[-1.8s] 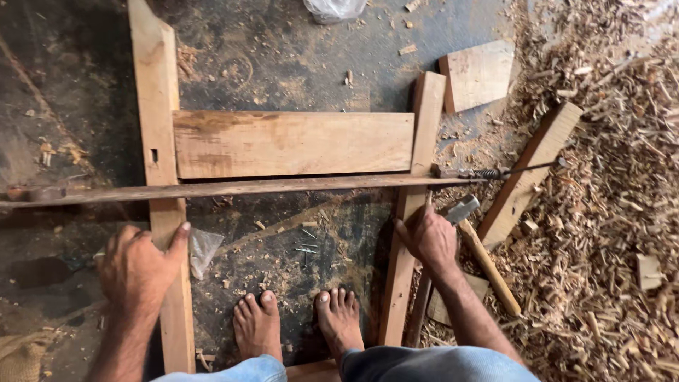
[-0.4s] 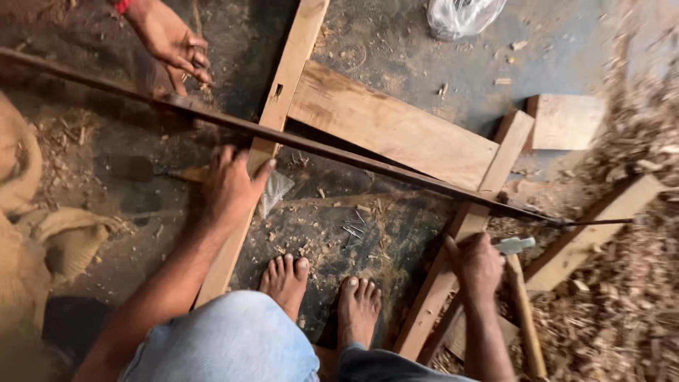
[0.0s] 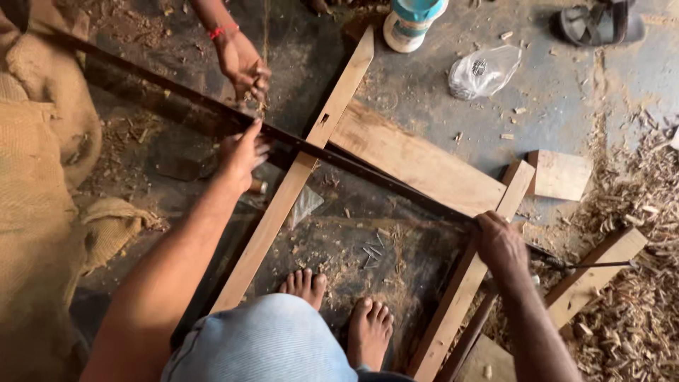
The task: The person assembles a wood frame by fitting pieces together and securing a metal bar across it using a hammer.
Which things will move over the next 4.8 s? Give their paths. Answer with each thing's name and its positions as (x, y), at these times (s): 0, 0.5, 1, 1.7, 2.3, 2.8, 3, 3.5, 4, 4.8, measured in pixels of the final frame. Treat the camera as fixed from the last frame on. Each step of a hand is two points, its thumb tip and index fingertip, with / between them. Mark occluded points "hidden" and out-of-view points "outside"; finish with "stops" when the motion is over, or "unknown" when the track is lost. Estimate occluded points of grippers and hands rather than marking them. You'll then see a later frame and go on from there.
long metal bar clamp: (318, 152) (330, 151) (332, 144) (330, 155) (328, 140) (333, 136) (334, 134) (336, 132) (333, 138) (317, 146)
left hand: (260, 124)/(262, 134) (232, 117)/(230, 127) (249, 114)/(256, 114) (253, 125)/(256, 128) (284, 132)/(261, 123) (265, 128)/(251, 124) (263, 135)/(248, 123) (267, 137)/(254, 123) (300, 147)/(258, 121) (280, 153)/(248, 134)
right hand: (470, 227)/(482, 221) (473, 230)/(479, 232) (470, 221)/(478, 225) (465, 217)/(471, 214) (463, 211)/(471, 211) (469, 211)/(477, 210) (470, 209)/(479, 208) (470, 208)/(480, 205) (473, 217)/(478, 210) (359, 181)/(372, 175)

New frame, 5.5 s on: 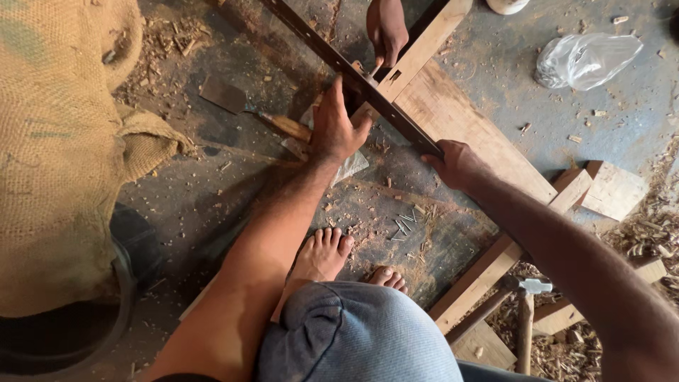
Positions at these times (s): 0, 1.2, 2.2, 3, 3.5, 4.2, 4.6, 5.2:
long metal bar clamp: (387, 109) (425, 131) (408, 108) (409, 116) (406, 93) (397, 108) (411, 111) (411, 99)
small metal clamp pin: (376, 68) (376, 68) hidden hidden hidden hidden (451, 7) (449, 83)
left hand: (369, 113)/(339, 73) (430, 141)/(388, 89) (395, 110)/(369, 77) (375, 110)/(355, 90) (320, 99)/(307, 73) (372, 71)/(362, 71) (391, 76)/(388, 51) (391, 66)/(406, 51)
right hand: (423, 159)/(435, 158) (611, 226)/(611, 231) outside/(478, 374) (510, 267)/(502, 241) (466, 122)/(472, 113) (387, 40)/(380, 35) (447, 6)/(445, 8) (453, 102)/(455, 103)

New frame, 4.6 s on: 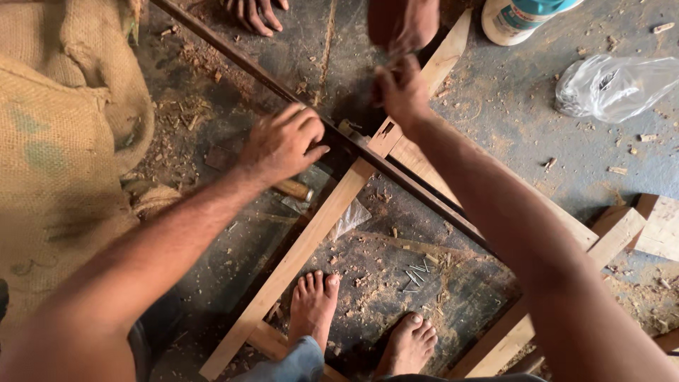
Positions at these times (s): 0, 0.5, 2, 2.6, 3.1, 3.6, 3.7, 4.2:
long metal bar clamp: (377, 161) (381, 142) (377, 156) (384, 164) (382, 164) (381, 154) (383, 158) (402, 166)
small metal clamp pin: (390, 66) (400, 143) (335, 118) (340, 116) hidden hidden hidden hidden
left hand: (327, 148)/(318, 126) (336, 130)/(349, 113) (297, 136)/(298, 112) (294, 126)/(298, 113) (299, 140)/(296, 118) (301, 124)/(305, 112) (302, 128)/(316, 113) (347, 275)/(332, 273)
right hand: (378, 71)/(379, 71) (399, 166)/(405, 164) (342, 97)/(338, 103) (339, 142)/(352, 94) (346, 155)/(350, 102) (351, 153)/(342, 125) (353, 153)/(345, 123) outside

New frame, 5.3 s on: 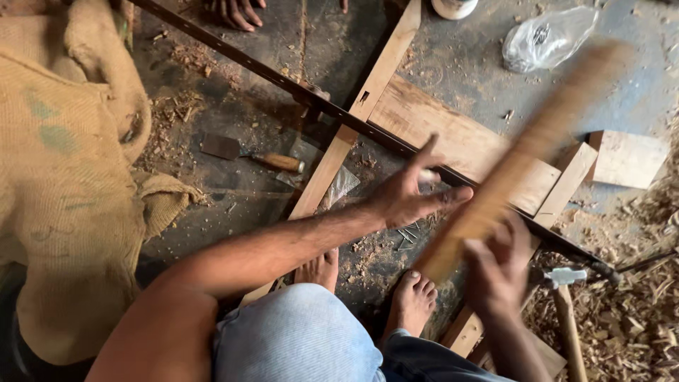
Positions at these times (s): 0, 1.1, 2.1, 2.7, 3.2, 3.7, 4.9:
long metal bar clamp: (366, 129) (366, 129) (366, 129) (376, 136) (374, 139) (454, 176) (510, 249)
long narrow wooden offcut: (518, 164) (286, 207) (288, 215) (300, 196) (321, 166) (348, 147) (348, 147)
wide chisel with wooden handle: (253, 156) (253, 156) (263, 158) (224, 146) stops
hammer with dark handle: (396, 191) (396, 191) (396, 191) (396, 191) (396, 191) (570, 351) outside
square wooden block: (544, 359) (544, 359) (544, 359) (544, 359) (544, 359) (544, 359) outside
left hand: (457, 196)/(431, 143) (290, 213)/(273, 194) (259, 169)/(250, 157) (315, 188)/(298, 173) (334, 161)/(316, 151) (392, 242)/(410, 226) (494, 229)/(486, 216)
right hand: (481, 248)/(502, 223) (394, 274)/(389, 254) (406, 280)/(402, 264) (454, 203)/(472, 179) (467, 191)/(465, 180) (416, 297)/(421, 288) outside

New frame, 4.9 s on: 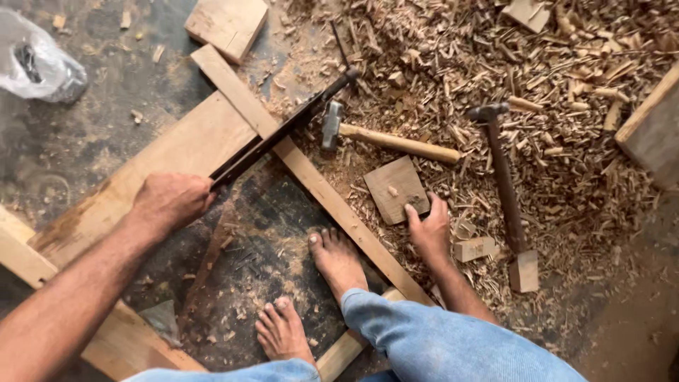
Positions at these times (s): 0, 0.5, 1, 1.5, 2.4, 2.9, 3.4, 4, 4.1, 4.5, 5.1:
long metal bar clamp: (249, 157) (232, 124) (222, 127) (202, 136) (161, 192) (39, 282) (39, 282) (34, 223) (39, 216) (55, 202) (52, 193)
steel hammer with light wooden handle: (390, 141) (390, 141) (390, 141) (390, 141) (352, 164) (300, 132) stops
square wooden block: (396, 190) (553, 151) (527, 170) stops
small wooden piece: (475, 249) (475, 249) (494, 215) (291, 157) (335, 240) (335, 240) hidden hidden hidden hidden hidden
left hand: (211, 190)/(197, 194) (194, 207)/(181, 205) (165, 206)/(152, 202) (154, 189)/(140, 184) (140, 212)/(118, 187) outside outside (193, 147)/(157, 134) (191, 137)/(160, 125) (179, 138)/(155, 119) (152, 115)/(154, 112)
right hand: (408, 205)/(430, 193) (582, 202)/(602, 199) (492, 222)/(506, 217) (301, 159)/(298, 160) (362, 168)/(358, 150) (422, 230)/(422, 206) (262, 169)/(268, 146) (302, 18)/(301, 30) (298, 14)/(299, 31) (280, 17)/(289, 34) (329, 76)/(330, 74)

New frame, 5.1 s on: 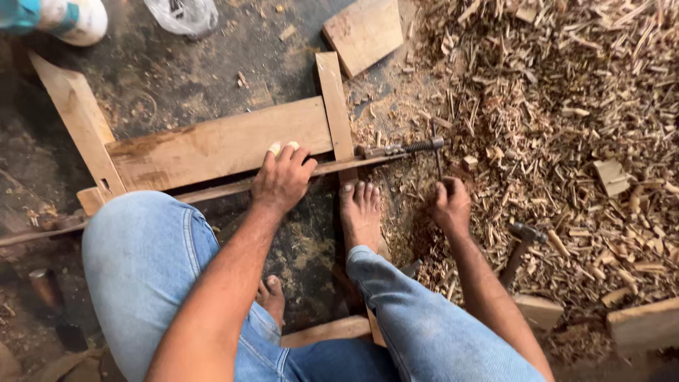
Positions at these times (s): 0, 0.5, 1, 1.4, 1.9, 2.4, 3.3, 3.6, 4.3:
long metal bar clamp: (212, 192) (208, 198) (211, 194) (213, 192) (202, 194) (149, 212) (144, 211) (153, 209) (171, 214)
left hand: (303, 166)/(306, 164) (302, 173)/(307, 163) (299, 173)/(305, 162) (293, 172)/(294, 167) (282, 169)/(282, 166) (283, 171)/(281, 168) (289, 174)/(288, 173) (287, 172)/(286, 173) (292, 176)/(290, 175)
right hand: (440, 185)/(441, 181) (446, 179)/(448, 176) (425, 80)/(430, 73) (422, 147)/(415, 154) (423, 167)/(419, 172) (429, 192)/(431, 200) (421, 153)/(411, 160) (424, 181)/(419, 186) (443, 194)/(449, 198)

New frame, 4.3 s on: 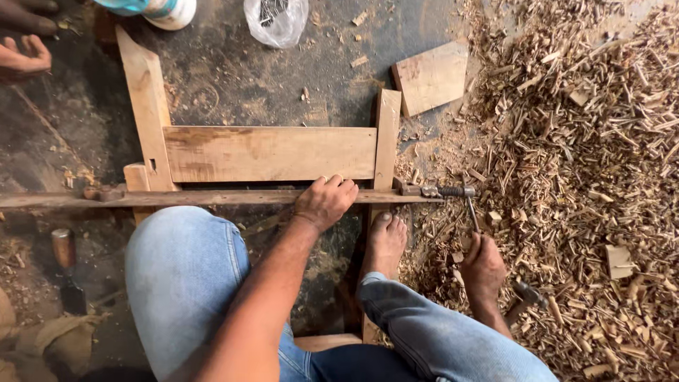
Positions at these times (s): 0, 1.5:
long metal bar clamp: (228, 197) (243, 195)
right hand: (474, 240)/(476, 245) (461, 210)/(460, 208)

